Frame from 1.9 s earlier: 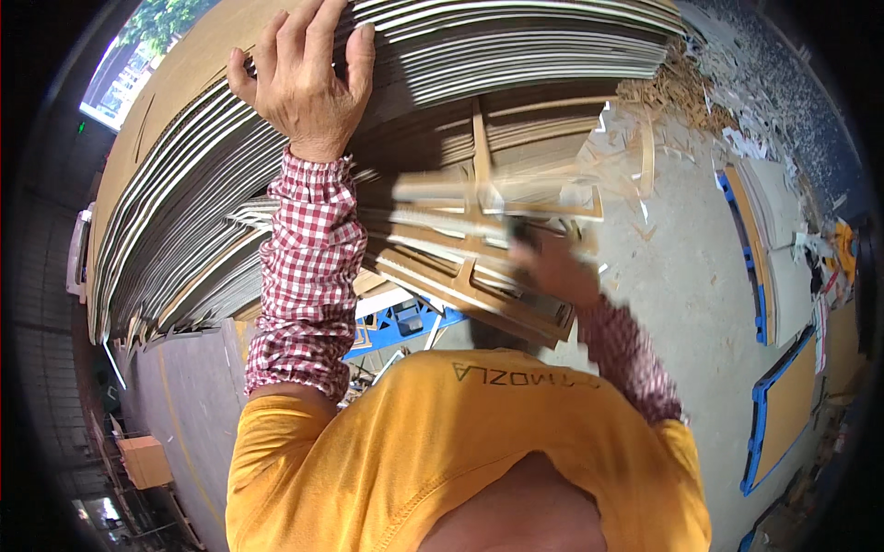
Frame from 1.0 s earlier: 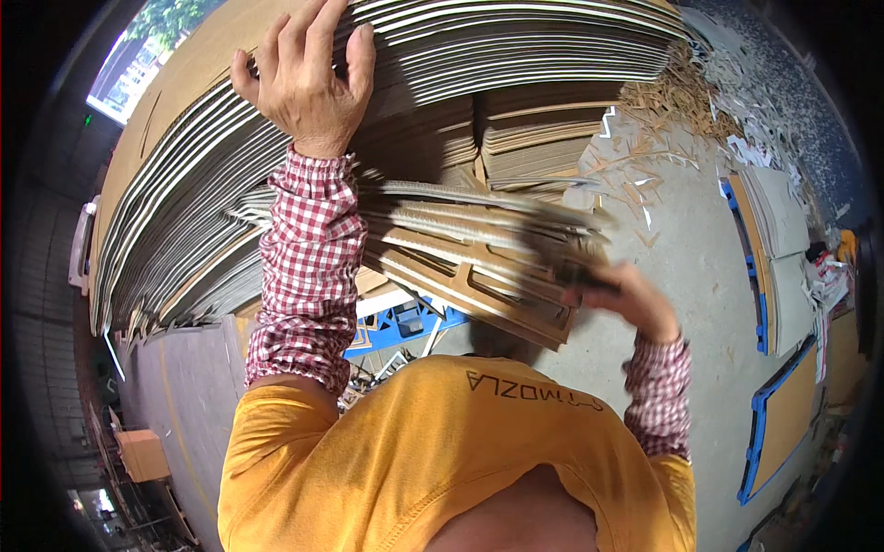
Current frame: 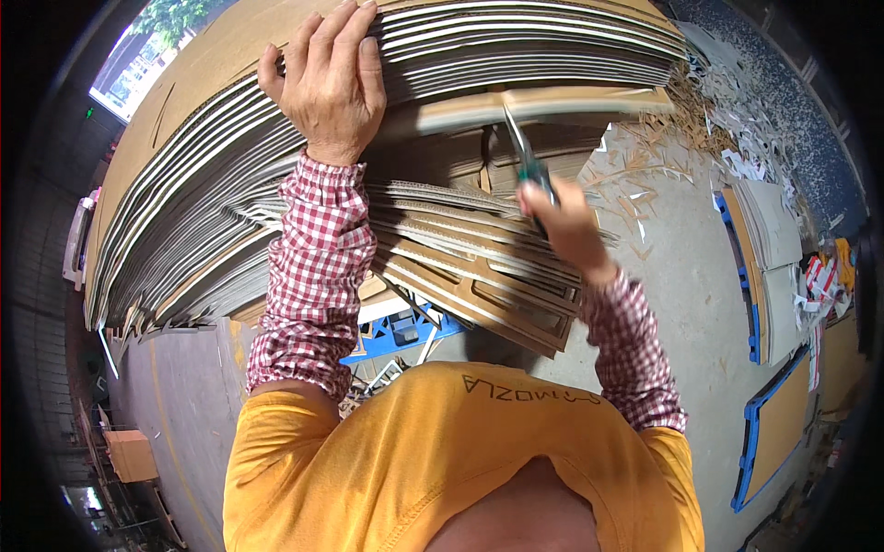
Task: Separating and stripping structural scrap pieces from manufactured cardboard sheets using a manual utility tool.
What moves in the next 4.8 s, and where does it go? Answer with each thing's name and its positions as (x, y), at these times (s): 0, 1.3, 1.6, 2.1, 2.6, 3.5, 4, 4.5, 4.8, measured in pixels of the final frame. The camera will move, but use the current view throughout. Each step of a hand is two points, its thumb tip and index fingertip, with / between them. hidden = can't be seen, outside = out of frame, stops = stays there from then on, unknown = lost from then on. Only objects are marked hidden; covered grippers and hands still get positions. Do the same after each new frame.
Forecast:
green-handled pliers: (529, 166) (563, 211) (592, 190) (539, 335) (564, 191) (609, 265) (571, 161) (515, 278) (606, 205)
left hand: (347, 42)/(340, 6) outside outside/(326, 8) outside/(354, 0) outside/(344, 7) (372, 0)/(343, 10) (367, 6)/(344, 14) (379, 10)/(362, 7) (370, 8)/(353, 7)
right hand: (524, 201)/(524, 201) (562, 235)/(563, 241) (606, 214)/(591, 220) (551, 353)/(547, 344) (558, 218)/(567, 224) (631, 292)/(610, 284) (561, 184)/(565, 199) (517, 287)/(525, 280) (613, 233)/(600, 227)

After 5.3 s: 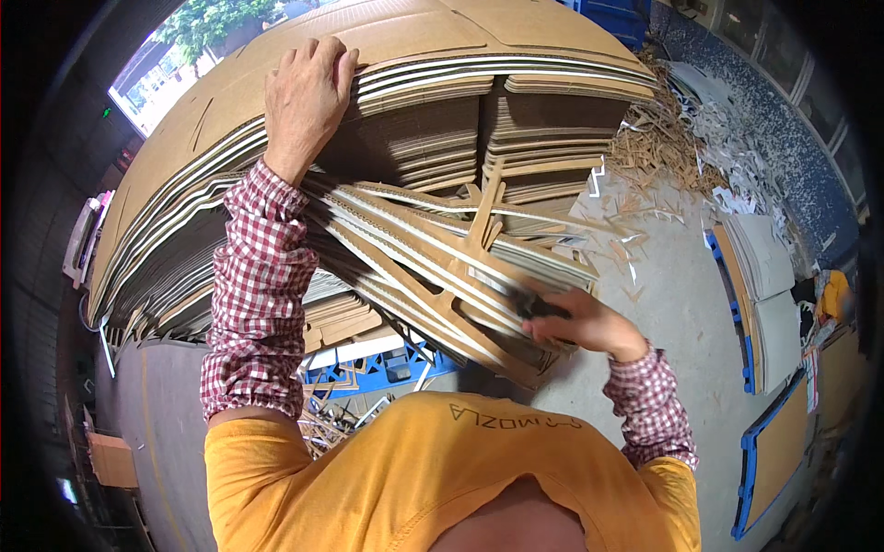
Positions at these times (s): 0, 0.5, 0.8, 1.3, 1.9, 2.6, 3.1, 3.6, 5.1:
green-handled pliers: (536, 306) (543, 123) (551, 144) (580, 313) (511, 326) (255, 79) (254, 79) (241, 117) (110, 185)
bundle of cardboard scrap strips: hidden hidden hidden hidden hidden hidden (385, 240) (351, 272) (269, 478)
left hand: (354, 58)/(341, 58) (364, 53)/(353, 47) (455, 50)/(453, 33) (424, 62)/(419, 41) (440, 87)/(437, 64) (288, 191)/(224, 204) (286, 165)/(239, 204) (270, 217)/(264, 221) (271, 474)/(268, 476)
right hand: (536, 315)/(542, 321) (546, 112)/(542, 148) (549, 159)/(540, 180) (591, 325)/(569, 327) (514, 348)/(509, 350) (256, 105)/(264, 84) (247, 110)/(266, 96) (239, 142)/(257, 117) (123, 213)/(132, 170)

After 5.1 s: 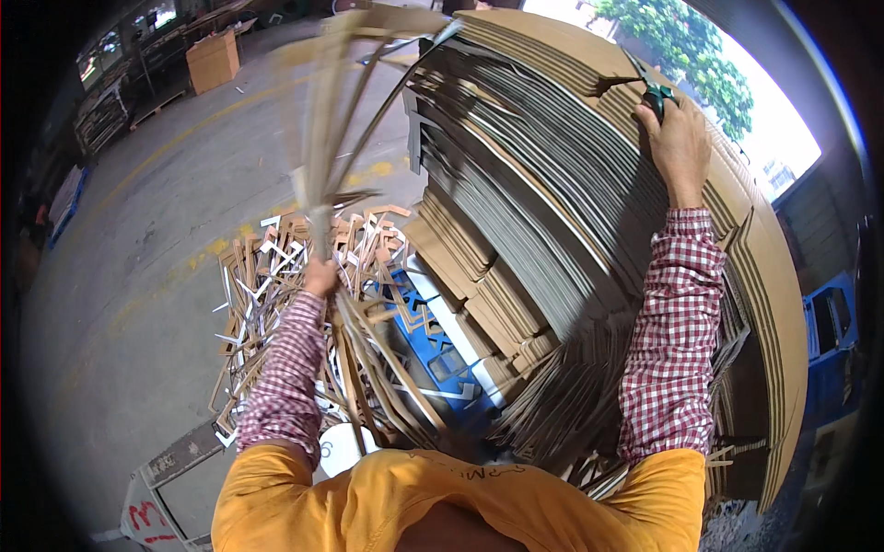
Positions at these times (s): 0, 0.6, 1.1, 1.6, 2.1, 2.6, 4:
green-handled pliers: (655, 91) (814, 265) (707, 320) (740, 225) (726, 186) (719, 178) (694, 207)
bundle of cardboard scrap strips: (325, 255) (449, 229) hidden hidden hidden hidden hidden
bundle of cardboard scrap strips: hidden (645, 401) (641, 363) (600, 352) (535, 305) (256, 276) hidden
left hand: (332, 259)/(324, 254) (481, 249)/(476, 242) (695, 284)/(662, 273) (638, 284)/(640, 278) (545, 325)/(552, 311) (274, 375)/(273, 357) (559, 310)/(553, 290)
right hand: (640, 108)/(663, 110) (793, 279)/(797, 272) (702, 315)/(698, 307) (718, 234)/(731, 232) (709, 196)/(730, 199) (703, 192)/(720, 192) (682, 217)/(699, 217)

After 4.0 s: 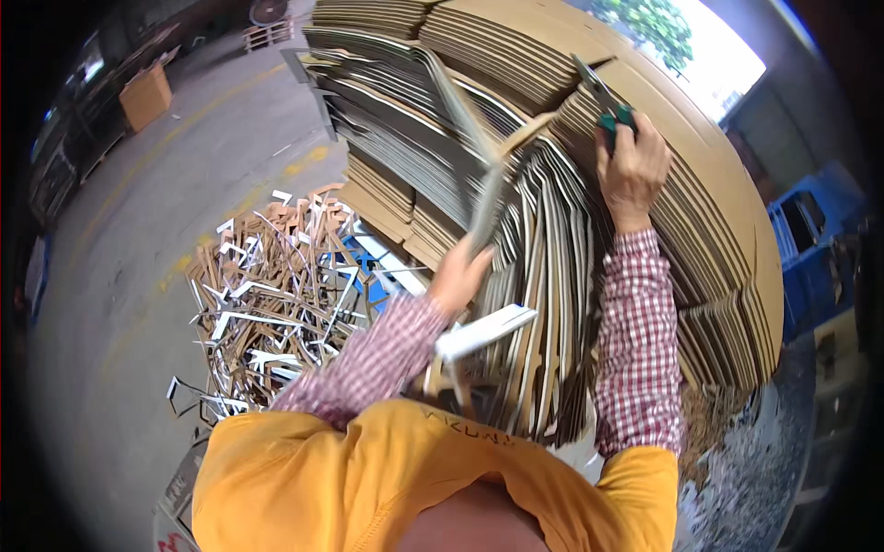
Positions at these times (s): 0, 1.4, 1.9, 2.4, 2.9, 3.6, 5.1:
green-handled pliers: (613, 116) (602, 227) (572, 215) (571, 105) (566, 100) (553, 248) (616, 230)
bundle of cardboard scrap strips: hidden (533, 290) (501, 276) (455, 238) (290, 280) (270, 202) hidden
bundle of cardboard scrap strips: hidden hidden hidden hidden hidden (511, 268) (266, 219)
left hand: (490, 251)/(482, 232) (464, 192)/(456, 174) (543, 187)/(521, 164) (461, 245)/(454, 224) (301, 328)/(290, 313) (554, 212)/(518, 164) (294, 285)/(267, 262)
right hand: (601, 129)/(620, 125) (583, 235)/(583, 243) (549, 225)/(562, 223) (560, 115)/(577, 108) (565, 113)/(579, 108) (537, 251)/(534, 254) (596, 236)/(600, 237)

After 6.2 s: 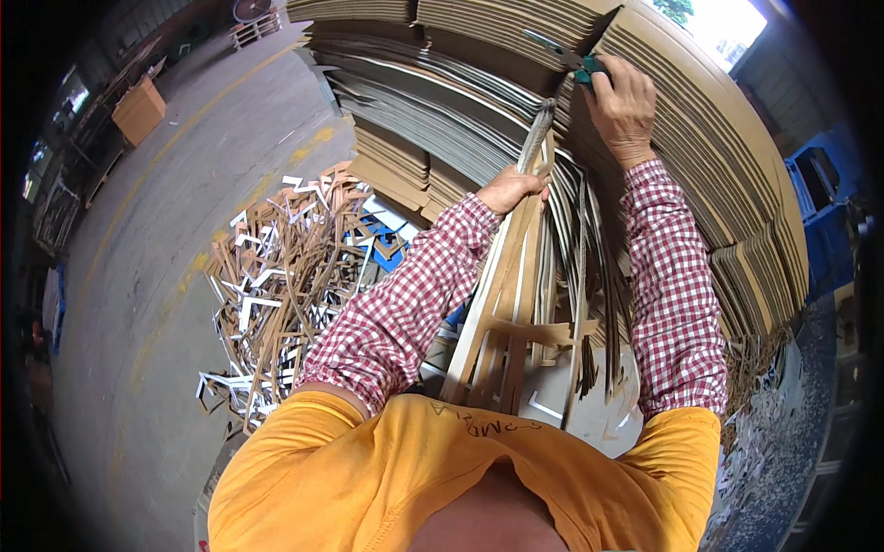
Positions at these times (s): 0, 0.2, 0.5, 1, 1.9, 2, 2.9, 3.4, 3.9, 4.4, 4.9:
green-handled pliers: (584, 66) (577, 75) (583, 73) (565, 73) (643, 166) (650, 212) (598, 142) (568, 130) (586, 129) (597, 129) (586, 133)
bundle of cardboard scrap strips: (508, 262) (513, 256) (469, 217) (385, 216) hidden hidden hidden hidden hidden hidden hidden
bundle of cardboard scrap strips: hidden hidden hidden hidden (567, 258) (567, 258) (514, 278) (495, 262) (373, 256) (340, 260) (232, 326)
left hand: (545, 188)/(549, 186) (539, 192)/(540, 197) (486, 223)/(487, 229) (387, 250)/(387, 244) (282, 312)/(254, 309) (322, 253)/(301, 241) (543, 211)/(533, 195) (529, 206)/(528, 205) (398, 264)/(398, 272) (353, 281)/(352, 281) (264, 384)/(256, 389)
right hand: (595, 84)/(601, 77) (592, 88)/(595, 85) (591, 86)/(595, 81) (578, 93)/(582, 81) (623, 180)/(634, 175) (626, 207)/(638, 205) (588, 159)/(600, 149) (568, 149)/(579, 139) (579, 148)/(592, 139) stops

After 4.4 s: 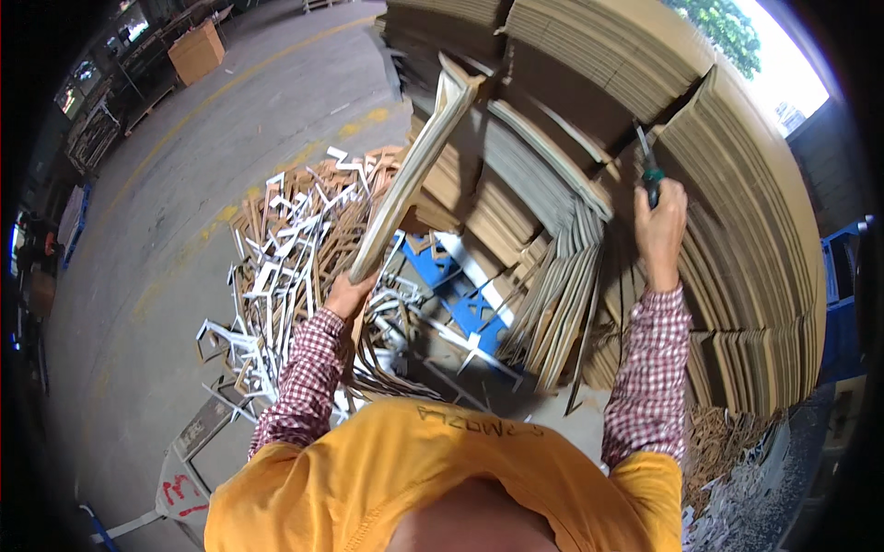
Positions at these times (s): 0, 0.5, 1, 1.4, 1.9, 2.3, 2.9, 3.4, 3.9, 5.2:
green-handled pliers: (651, 175) (640, 177) (650, 280) (650, 250) (648, 207) (638, 180) (631, 190) (593, 342) (581, 429) (646, 239)
bundle of cardboard scrap strips: (373, 255) (244, 294) hidden hidden hidden hidden hidden hidden hidden hidden
bundle of cardboard scrap strips: hidden hidden (575, 297) (566, 246) (536, 284) (507, 280) (245, 345) (333, 293) (333, 293) hidden
bundle of cardboard scrap strips: hidden hidden hidden hidden hidden hidden hidden (553, 303) (554, 292) (244, 292)
left hand: (378, 275)/(377, 275) (265, 358)/(255, 361) (432, 243)/(418, 223) (585, 239)/(541, 197) (555, 239)/(545, 225) (532, 245)/(516, 247) (228, 311)/(225, 315) (548, 261)/(510, 227) (560, 260)/(543, 224) (245, 285)/(217, 283)
right hand: (634, 188)/(648, 184) (633, 191)/(646, 185) (632, 280)/(642, 279) (551, 276)/(548, 273) (635, 218)/(648, 213) (629, 196)/(643, 192) (618, 198)/(629, 197) (581, 347)/(585, 352) (570, 433)/(570, 438) (631, 249)/(640, 246)

